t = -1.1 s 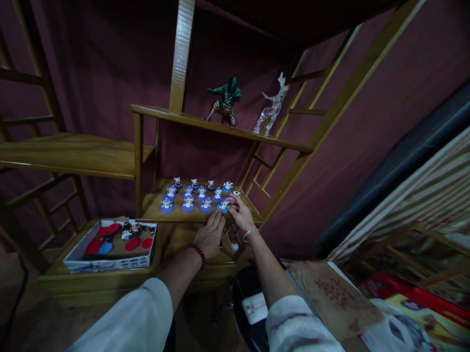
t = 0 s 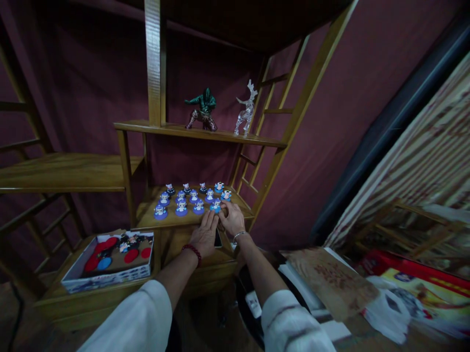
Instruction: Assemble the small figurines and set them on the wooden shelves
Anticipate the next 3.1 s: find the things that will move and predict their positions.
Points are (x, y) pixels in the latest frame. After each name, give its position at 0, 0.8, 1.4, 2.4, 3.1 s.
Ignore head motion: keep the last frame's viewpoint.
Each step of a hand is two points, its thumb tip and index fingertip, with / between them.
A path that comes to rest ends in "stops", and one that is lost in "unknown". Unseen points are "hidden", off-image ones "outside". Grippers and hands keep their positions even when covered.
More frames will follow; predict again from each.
right hand: (221, 212)/(220, 202) (225, 213)/(223, 204) (224, 225)/(220, 214) (150, 272)/(139, 270) (126, 260)/(120, 258)

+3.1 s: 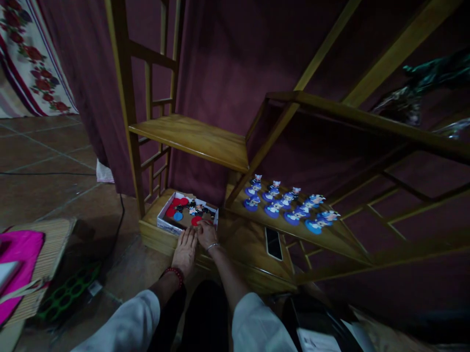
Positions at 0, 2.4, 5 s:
small white and blue figurine: (193, 210) (203, 221) (203, 220)
right hand: (201, 229)/(196, 224) (203, 222)/(204, 218) (204, 222)/(204, 218)

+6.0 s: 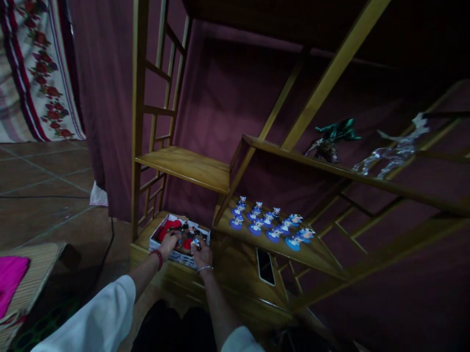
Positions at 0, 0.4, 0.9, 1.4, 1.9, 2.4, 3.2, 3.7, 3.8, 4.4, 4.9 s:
small white and blue figurine: (197, 242) (202, 249) (208, 274) outside outside outside outside (194, 342) (194, 335) (187, 336) (185, 338)
light blue round base: hidden (184, 250) (189, 286) outside outside outside outside outside outside outside outside
left hand: (180, 236)/(182, 236) (182, 246)/(187, 243) (188, 276)/(194, 272) outside/(194, 351) outside outside outside outside/(183, 323) outside/(182, 321) (167, 350)/(177, 323) outside/(178, 323)
right hand: (195, 244)/(193, 243) (199, 247)/(201, 241) (206, 278)/(210, 261) outside/(219, 325) outside outside outside outside/(195, 325) (192, 351)/(194, 318) outside/(188, 314) outside/(186, 323)

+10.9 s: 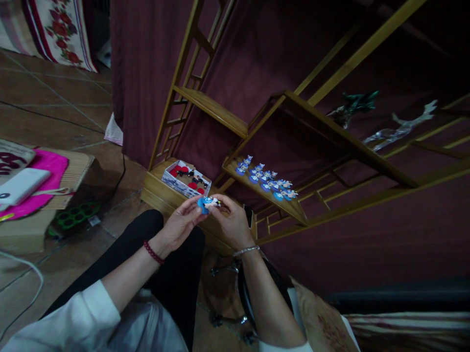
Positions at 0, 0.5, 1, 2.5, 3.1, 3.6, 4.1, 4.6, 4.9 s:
small white and blue figurine: (211, 202) (209, 206) (207, 203) (211, 205) (214, 212) (217, 218) (223, 214) (228, 222) (224, 220)
light blue round base: (203, 206) (200, 208) (199, 207) (201, 210) (206, 219) (208, 223) (213, 221) (220, 230) (217, 228)
left hand: (200, 209)/(202, 196) (200, 213)/(201, 197) (201, 212)/(201, 196) (205, 217)/(203, 199) (206, 219)/(209, 210) (206, 218)/(213, 217) (210, 221)/(214, 217) (219, 228)/(218, 224) (217, 225)/(216, 222)
right hand: (210, 206)/(210, 198) (207, 210)/(204, 203) (205, 206)/(201, 200) (211, 210)/(209, 196) (216, 217)/(209, 201) (215, 223)/(206, 211) (224, 218)/(217, 209) (232, 226)/(223, 217) (226, 225)/(219, 213)

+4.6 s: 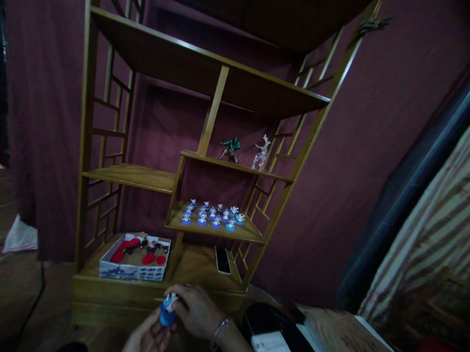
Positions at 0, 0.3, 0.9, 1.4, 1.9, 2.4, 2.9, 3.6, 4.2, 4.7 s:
small white and blue figurine: (170, 302) (163, 303) (148, 305) (146, 304) (178, 262) (185, 264) (186, 271) (187, 273) (205, 273) (206, 280)
light blue round base: (167, 318) (160, 319) (147, 320) (143, 319) (168, 277) (177, 278) (179, 282) (183, 286) (199, 282) (202, 291)
left hand: (165, 317)/(165, 309) (159, 314)/(159, 311) (145, 318)/(145, 316) (139, 315)/(141, 312) (163, 278)/(171, 266) (172, 276)/(178, 271) (177, 282)/(180, 274) (182, 286)/(185, 277) (197, 283)/(201, 278) (199, 286)/(201, 278)
right hand: (176, 305)/(163, 298) (166, 309)/(156, 296) (152, 312)/(140, 302) (147, 310)/(138, 305) (176, 271)/(174, 257) (183, 273)/(182, 256) (185, 277)/(181, 265) (189, 279)/(181, 269) (205, 280)/(200, 274) (206, 283)/(199, 277)

